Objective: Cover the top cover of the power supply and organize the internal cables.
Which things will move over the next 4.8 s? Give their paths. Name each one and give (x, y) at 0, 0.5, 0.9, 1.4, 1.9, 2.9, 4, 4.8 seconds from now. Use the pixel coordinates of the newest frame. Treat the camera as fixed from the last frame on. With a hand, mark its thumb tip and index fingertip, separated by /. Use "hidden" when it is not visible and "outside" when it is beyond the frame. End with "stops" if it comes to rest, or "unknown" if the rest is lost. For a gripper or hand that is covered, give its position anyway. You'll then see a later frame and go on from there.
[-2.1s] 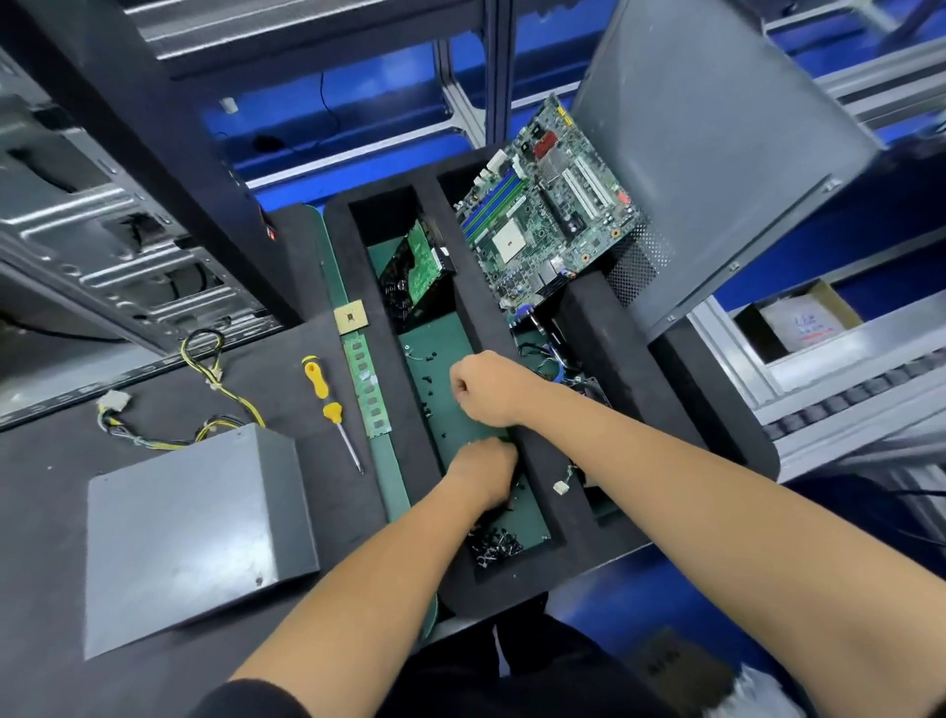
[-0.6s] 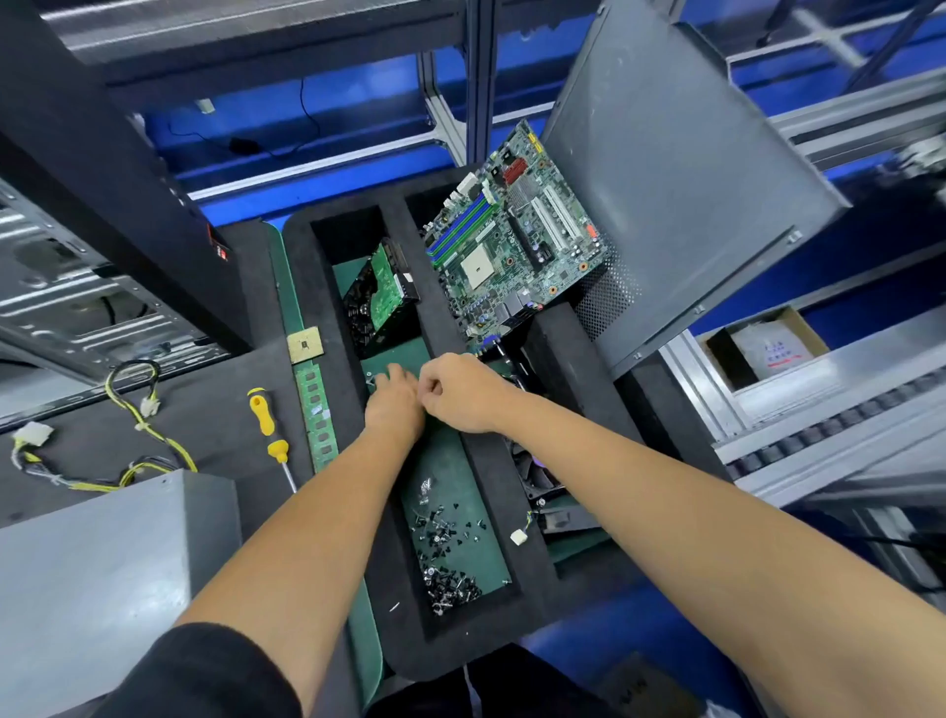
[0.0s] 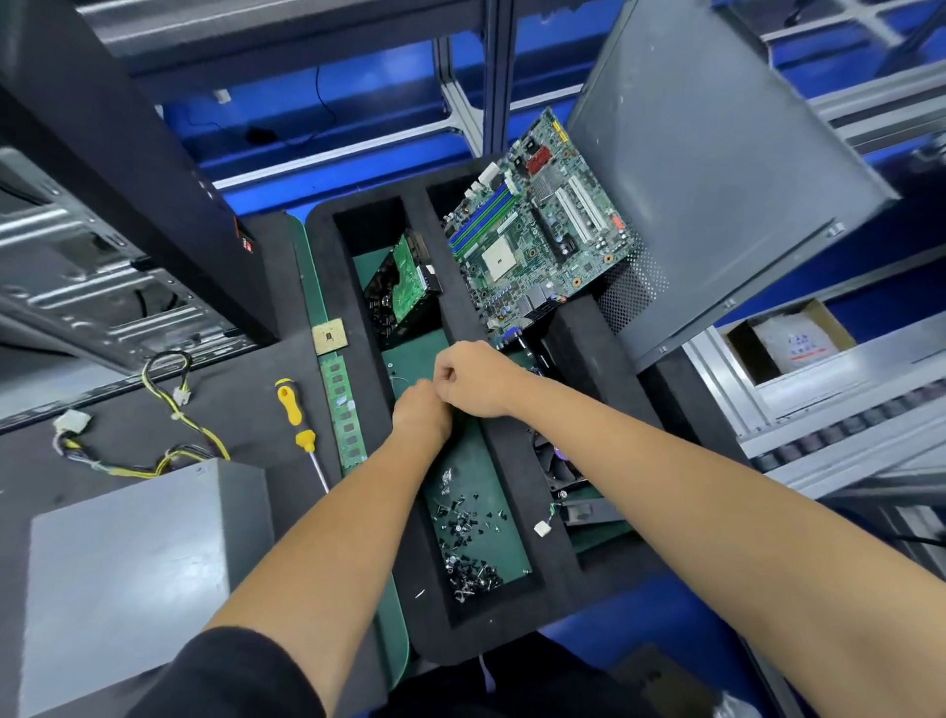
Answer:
left hand: (426, 405)/(431, 399) (431, 415)/(430, 387) (428, 422)/(434, 416) (434, 420)/(439, 409) (411, 403)/(414, 411) (240, 405)/(251, 398) (211, 399)/(239, 397) (222, 416)/(227, 409)
right hand: (449, 377)/(445, 392) (447, 386)/(449, 402) (453, 393)/(450, 408) (460, 389)/(462, 400) (448, 394)/(444, 404) (430, 415)/(420, 429) (403, 403)/(409, 416) (397, 401)/(391, 412)

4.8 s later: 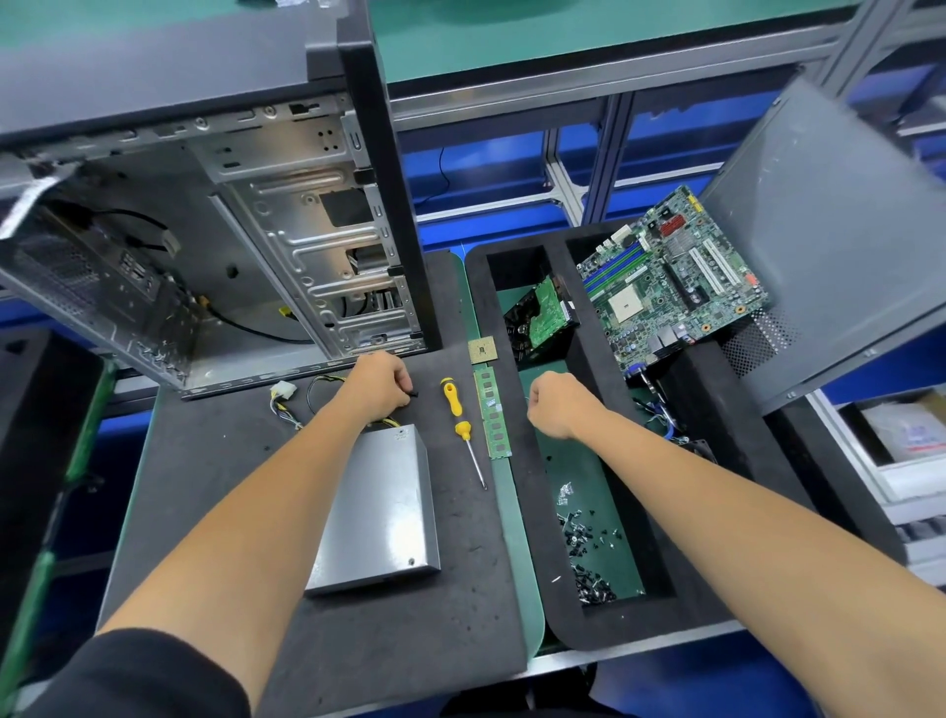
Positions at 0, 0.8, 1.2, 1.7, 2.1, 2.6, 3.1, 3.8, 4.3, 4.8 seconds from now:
left hand: (401, 400)/(408, 393) (418, 363)/(429, 369) (561, 408)/(565, 410) (549, 419)/(555, 420) (550, 423)/(546, 432) (551, 420)/(553, 422) (552, 421)/(554, 424) (554, 423)/(555, 421) (568, 440)/(571, 440) (584, 499)/(584, 496)
right hand: (545, 407)/(542, 414) (570, 406)/(569, 410) (586, 437)/(578, 442) (591, 396)/(595, 405) (590, 403)/(589, 411) (598, 397)/(594, 411) (596, 401)/(595, 411) (599, 396)/(594, 410) (600, 399)/(591, 409) (592, 428)/(598, 434)

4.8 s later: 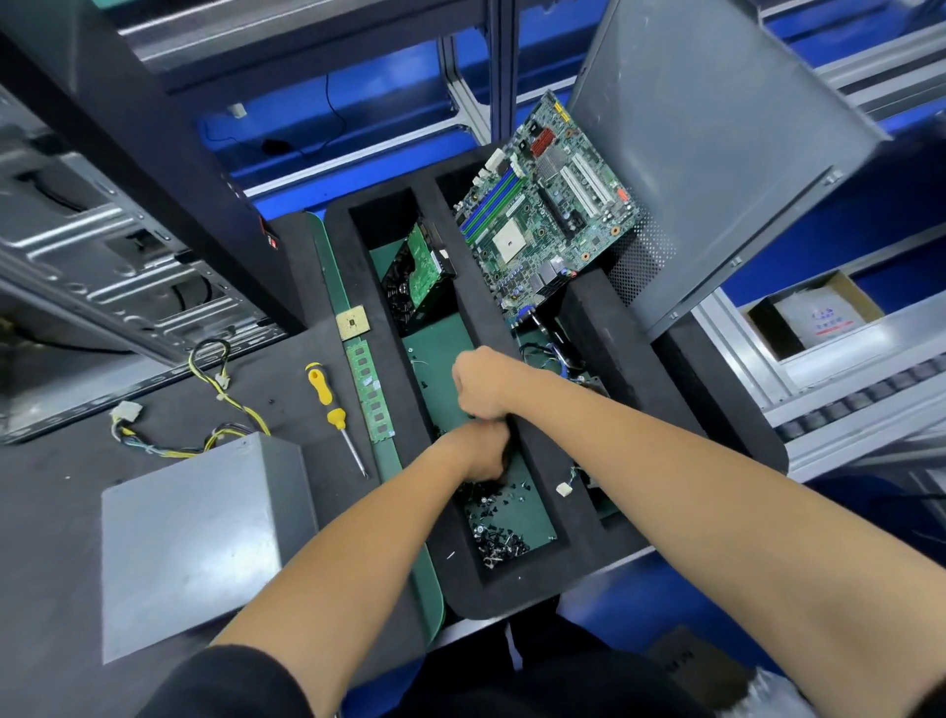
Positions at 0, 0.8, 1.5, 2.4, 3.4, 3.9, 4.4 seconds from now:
left hand: (486, 459)/(484, 457) (497, 485)/(503, 480) (441, 388)/(438, 390) (464, 422)/(460, 425) (457, 414)/(458, 418) (447, 392)/(456, 388) (430, 374)/(433, 357)
right hand: (476, 389)/(482, 395) (481, 403)/(482, 413) (485, 438)/(481, 436) (502, 481)/(488, 479) (471, 467)/(478, 468) (461, 392)/(450, 391) (452, 375)/(433, 359)

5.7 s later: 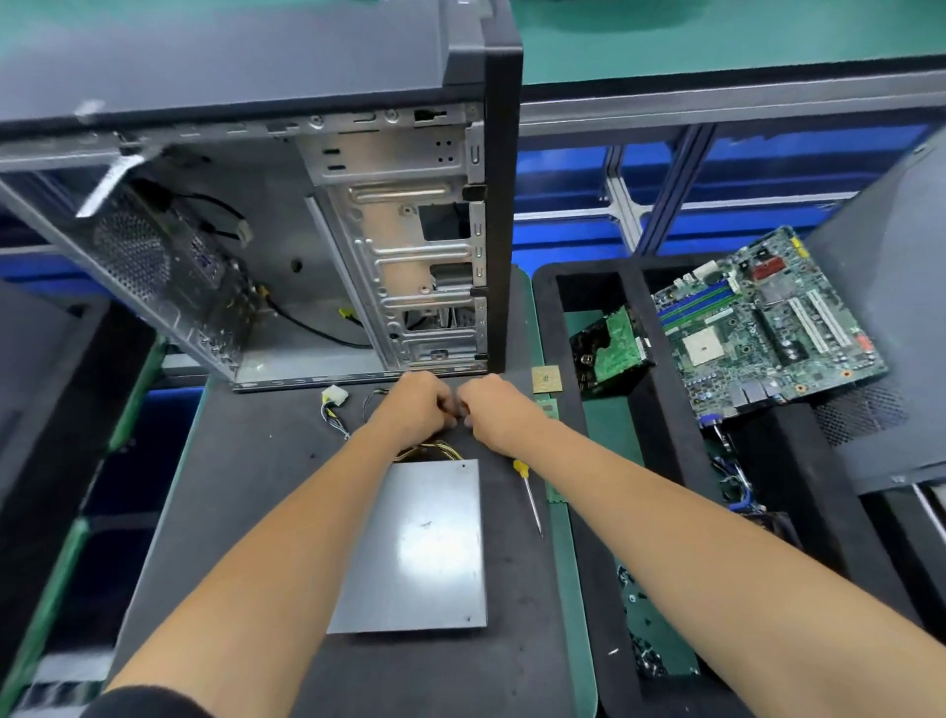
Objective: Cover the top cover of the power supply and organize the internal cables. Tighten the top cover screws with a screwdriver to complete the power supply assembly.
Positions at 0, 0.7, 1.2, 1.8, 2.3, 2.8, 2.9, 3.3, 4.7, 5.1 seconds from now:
yellow-handled screwdriver: (522, 468) (522, 468) (522, 468) (522, 468) (522, 468) (522, 468) (522, 468) (522, 468) (517, 470) (359, 411)
small black screw: hidden hidden hidden hidden hidden hidden hidden hidden (411, 402) (378, 433)
left hand: (448, 424)/(451, 418) (436, 397)/(452, 400) (615, 446)/(614, 451) (622, 510)/(616, 517) (622, 513)/(620, 516) (626, 511)/(626, 514) (634, 509)/(637, 512) (622, 439)/(632, 450) (408, 408)/(409, 411) (372, 441)/(367, 446)
right hand: (472, 413)/(467, 408) (468, 392)/(486, 391) (644, 465)/(641, 466) (652, 552)/(639, 532) (652, 596)/(634, 580) (653, 608)/(635, 586) (648, 589)/(637, 572) (649, 461)/(660, 470) (501, 426)/(515, 406) (351, 330)/(380, 345)

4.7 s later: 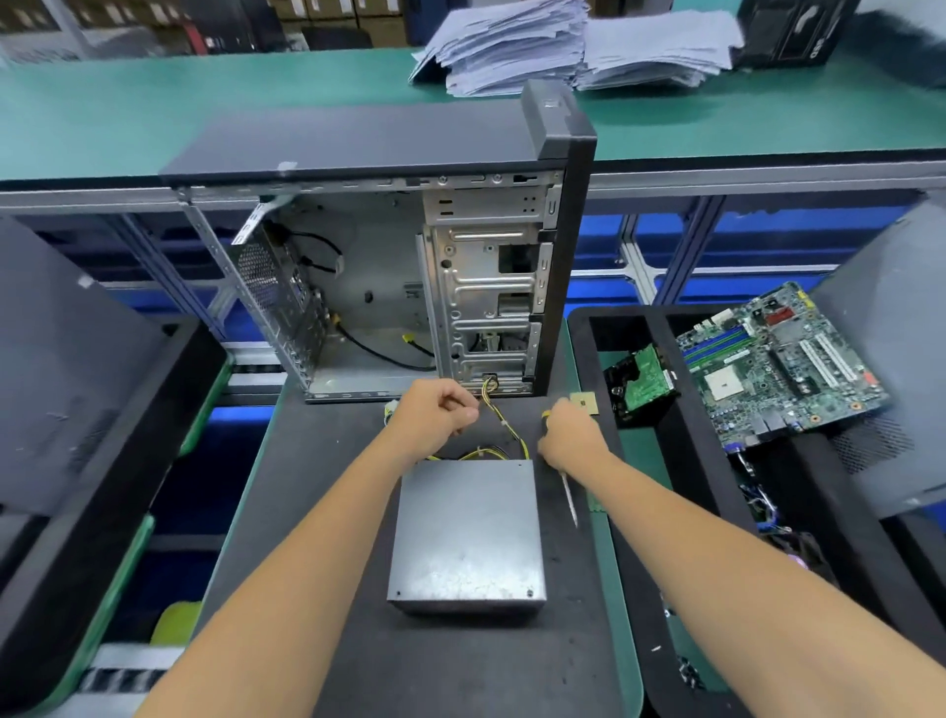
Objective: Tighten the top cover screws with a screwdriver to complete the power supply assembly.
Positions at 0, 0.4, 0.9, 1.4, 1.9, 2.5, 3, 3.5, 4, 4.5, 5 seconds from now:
yellow-handled screwdriver: (563, 474) (468, 384) (401, 407) (385, 413) (391, 411) (389, 414) (396, 413) (396, 418) (393, 422) (385, 427) (385, 430)
small black screw: (476, 406) (449, 429) (412, 461) (405, 461) hidden hidden (408, 458) (411, 457) (412, 460) (412, 464) (412, 468)
left hand: (472, 411)/(475, 412) (447, 433)/(445, 434) (416, 461)/(410, 467) (405, 452)/(400, 462) (409, 445)/(416, 453) (405, 447)/(415, 443) (417, 461)/(416, 459) (412, 464)/(412, 459) (419, 466)/(409, 461) (418, 468)/(412, 465) (406, 467)/(404, 469)
right hand: (548, 436)/(559, 420) (452, 330)/(477, 341) (399, 354)/(409, 352) (383, 364)/(390, 356) (383, 374)/(395, 361) (387, 381)/(392, 369) (394, 380)/(398, 368) (394, 382)/(398, 370) (392, 386)/(396, 372) (376, 403)/(381, 390) (376, 405)/(380, 392)

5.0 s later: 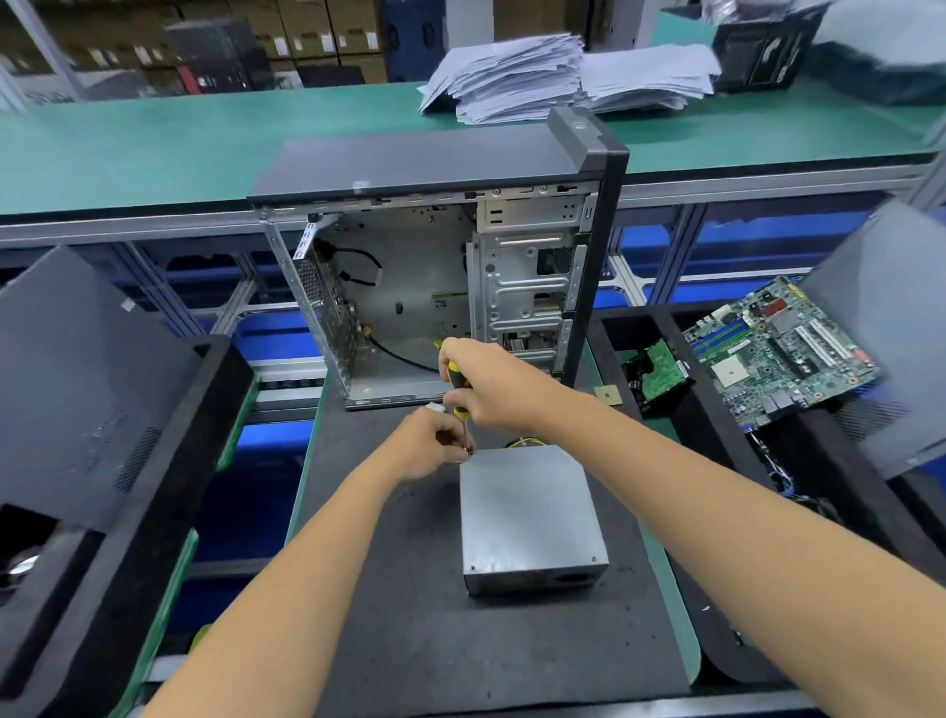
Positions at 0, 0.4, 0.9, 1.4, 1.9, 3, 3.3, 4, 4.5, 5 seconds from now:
right hand: (446, 392)/(450, 379) (446, 398)/(452, 380) (445, 393)/(450, 380) (458, 400)/(459, 380) (455, 390)/(456, 384) (439, 376)/(459, 378) (462, 394)/(464, 384) (445, 381)/(477, 379) (462, 397)/(470, 386) (468, 395)/(476, 386)

